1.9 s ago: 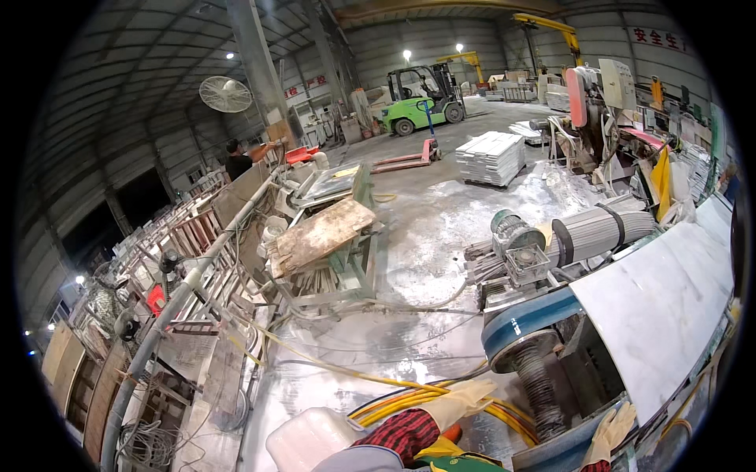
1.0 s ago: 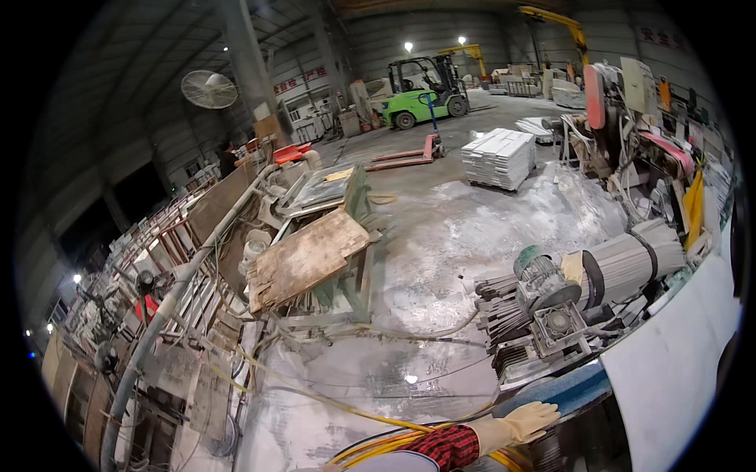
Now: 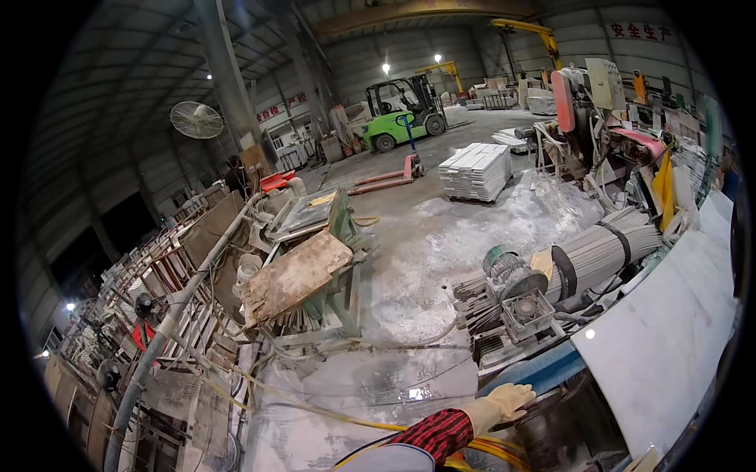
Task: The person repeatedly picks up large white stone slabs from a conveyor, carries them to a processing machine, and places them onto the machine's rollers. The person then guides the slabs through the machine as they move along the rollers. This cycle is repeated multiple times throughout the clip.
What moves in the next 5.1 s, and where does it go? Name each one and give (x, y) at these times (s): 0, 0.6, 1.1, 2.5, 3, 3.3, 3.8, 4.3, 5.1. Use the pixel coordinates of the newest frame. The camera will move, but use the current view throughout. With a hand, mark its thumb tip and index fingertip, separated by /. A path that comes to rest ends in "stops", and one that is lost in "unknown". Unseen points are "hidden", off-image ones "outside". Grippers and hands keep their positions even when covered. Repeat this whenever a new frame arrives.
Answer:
left hand: (523, 414)/(533, 395) (572, 384)/(581, 367) (575, 381)/(586, 362) (561, 382)/(570, 364) (560, 380)/(569, 362) (559, 379)/(569, 361) (558, 381)/(566, 362) (558, 380)/(568, 363) (554, 388)/(565, 369)
right hand: (636, 460)/(651, 452) (634, 466)/(645, 462) (633, 470)/(644, 464) (625, 470)/(639, 465) (624, 469)/(638, 464) (623, 468)/(638, 463) (621, 469)/(635, 465) (620, 470)/(635, 465) outside

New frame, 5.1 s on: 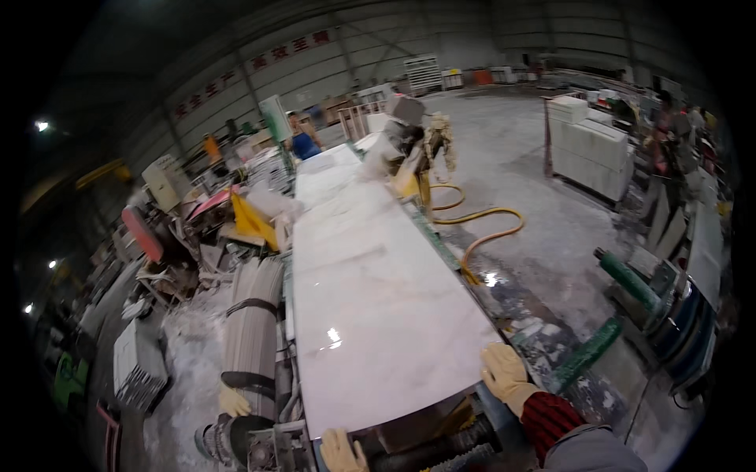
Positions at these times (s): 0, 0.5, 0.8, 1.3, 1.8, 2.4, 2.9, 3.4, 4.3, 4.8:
right hand: (485, 370)/(486, 353) (486, 370)/(486, 358) (487, 371)/(486, 359) (488, 373)/(487, 361) (489, 375)/(488, 361) (490, 376)/(489, 364) (492, 379)/(491, 365) (493, 381)/(492, 367) (477, 330)/(471, 317) (494, 355)/(489, 341)

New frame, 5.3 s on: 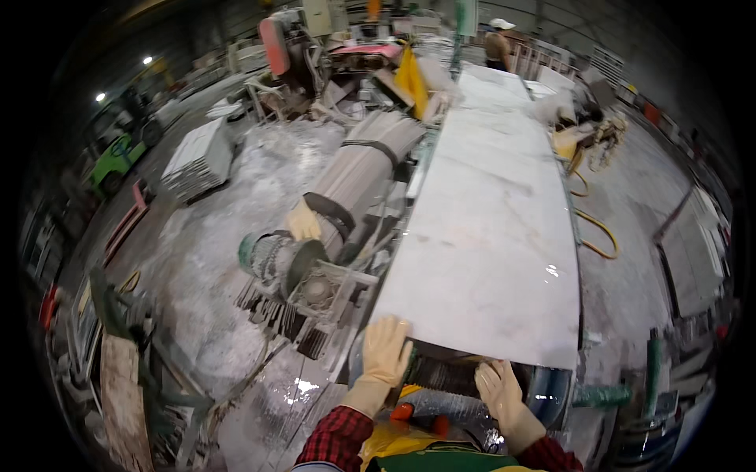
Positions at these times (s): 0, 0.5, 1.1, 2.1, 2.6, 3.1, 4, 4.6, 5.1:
white marble slab: (478, 304) (485, 310) (468, 377) (499, 376) (618, 399) outside (658, 461) stops
left hand: (411, 344)/(406, 324) (392, 335)/(392, 316) (385, 363)/(389, 337) (456, 333)/(441, 317) (578, 360)/(566, 359) (614, 436)/(602, 441) (645, 435)/(634, 436) stops
right hand: (506, 364)/(494, 362) (500, 354)/(492, 355) (485, 427)/(472, 423) (449, 428)/(457, 410) (603, 444)/(606, 435) outside outside outside outside

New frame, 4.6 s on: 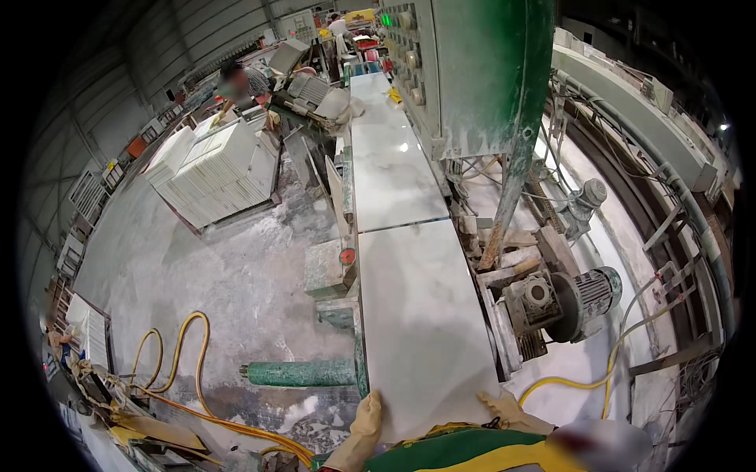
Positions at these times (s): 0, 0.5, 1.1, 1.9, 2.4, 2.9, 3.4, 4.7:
white marble slab: (423, 321) (424, 307) (424, 304) (410, 347) (425, 340) (416, 345) stops
left hand: (374, 392)/(378, 392) (376, 385)/(381, 385) (384, 379)/(379, 391) (333, 436)/(347, 445) outside outside unknown
right hand: (482, 394)/(479, 397) (487, 386)/(481, 391) (491, 377)/(480, 377) (405, 402)/(395, 386) (427, 374)/(417, 366) (511, 354)/(505, 342) outside outside

